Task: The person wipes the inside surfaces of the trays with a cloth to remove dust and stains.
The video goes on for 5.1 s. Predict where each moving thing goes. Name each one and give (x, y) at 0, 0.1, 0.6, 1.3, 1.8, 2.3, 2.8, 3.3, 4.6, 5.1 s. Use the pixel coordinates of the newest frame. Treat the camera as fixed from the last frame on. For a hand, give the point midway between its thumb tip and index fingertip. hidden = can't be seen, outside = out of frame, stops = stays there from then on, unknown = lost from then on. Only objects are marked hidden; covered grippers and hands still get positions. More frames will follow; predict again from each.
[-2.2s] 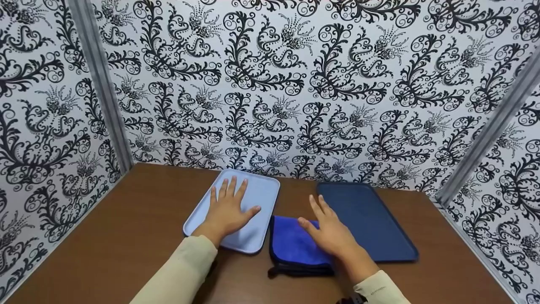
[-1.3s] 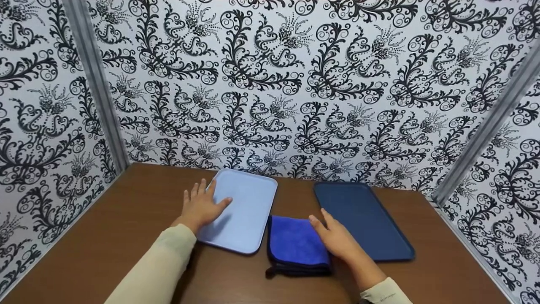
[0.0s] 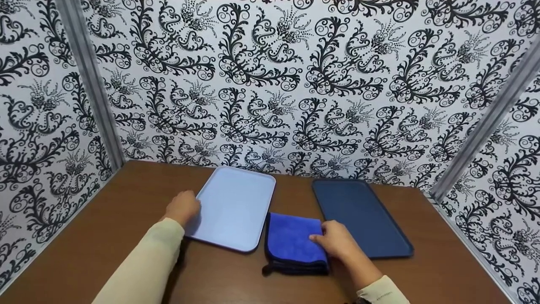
light blue tray: (232, 205) (232, 205) (232, 205) (232, 205) (231, 206) (232, 206) (236, 207) (241, 205) (252, 198) (254, 198)
blue cloth with black trim: (296, 240) (296, 240) (297, 240) (296, 237) (297, 237) (302, 231) (309, 222) (314, 213) (293, 194) (283, 198)
left hand: (196, 203) (193, 206) (193, 208) (193, 209) (191, 210) (194, 209) (208, 212) (211, 210) (220, 207) (225, 208)
right hand: (316, 239) (316, 240) (319, 238) (310, 227) (311, 228) (317, 219) (327, 211) (334, 204) (299, 194) (291, 205)

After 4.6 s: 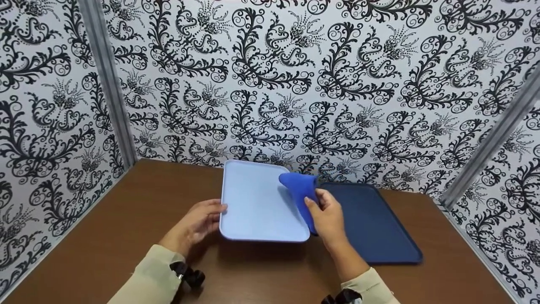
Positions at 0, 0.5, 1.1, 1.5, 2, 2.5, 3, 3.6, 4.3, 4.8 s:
light blue tray: (261, 199) (263, 199) (265, 200) (266, 200) (268, 201) stops
blue cloth with black trim: (302, 196) (292, 199) (293, 202) (293, 203) (292, 205) (289, 207) (280, 211) (270, 214) (263, 219) (267, 219)
left hand: (230, 207) (234, 208) (236, 209) (237, 210) (239, 210) stops
right hand: (308, 197) (300, 207) (295, 216) (296, 219) (293, 222) (289, 224) (278, 230) (267, 235) (263, 241) (275, 236)

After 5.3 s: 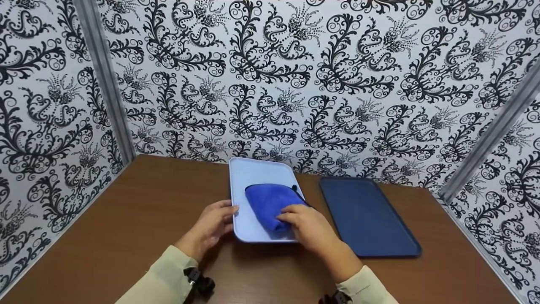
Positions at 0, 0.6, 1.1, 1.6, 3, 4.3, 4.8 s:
blue cloth with black trim: (275, 205) (277, 204) (277, 206) (272, 209) (263, 203) (278, 184) (277, 184)
right hand: (284, 221) (289, 218) (287, 221) (278, 226) (271, 219) (288, 198) (285, 197)

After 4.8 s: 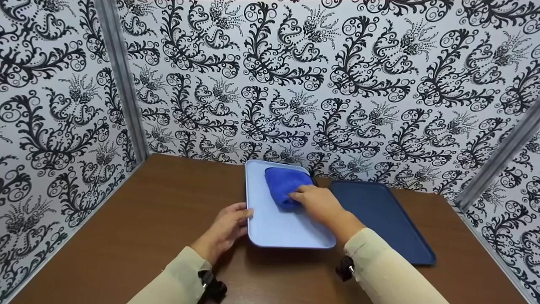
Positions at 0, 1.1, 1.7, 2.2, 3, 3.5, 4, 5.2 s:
blue cloth with black trim: (288, 187) (272, 191) (270, 191) (274, 189) (290, 184) (293, 184) (289, 184) (274, 182)
right hand: (296, 200) (275, 207) (272, 209) (278, 205) (292, 199) (296, 201) (288, 200) (272, 197)

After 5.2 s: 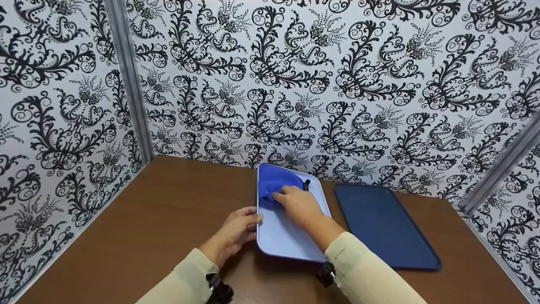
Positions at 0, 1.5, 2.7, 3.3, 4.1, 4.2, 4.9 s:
blue cloth with black trim: (279, 184) (297, 189) (295, 190) (285, 194) (280, 198) (281, 198) (291, 197)
right hand: (277, 200) (301, 204) (294, 207) (284, 211) (284, 215) (286, 216) (300, 214)

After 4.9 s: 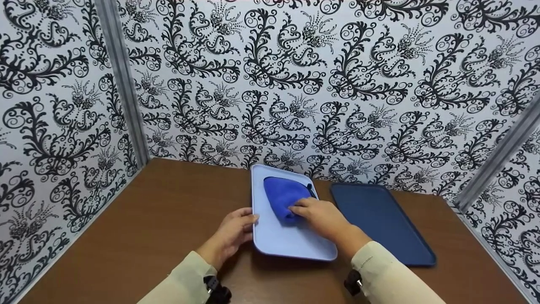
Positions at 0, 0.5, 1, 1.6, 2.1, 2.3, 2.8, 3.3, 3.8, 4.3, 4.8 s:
blue cloth with black trim: (287, 198) (292, 196) (293, 198) (284, 203) (277, 209) (276, 210) (281, 214) (291, 210) (294, 209) (291, 213) (285, 217)
right hand: (297, 214) (300, 213) (297, 216) (289, 222) (283, 230) (283, 232) (292, 235) (302, 228) (304, 229) (296, 233) (290, 238)

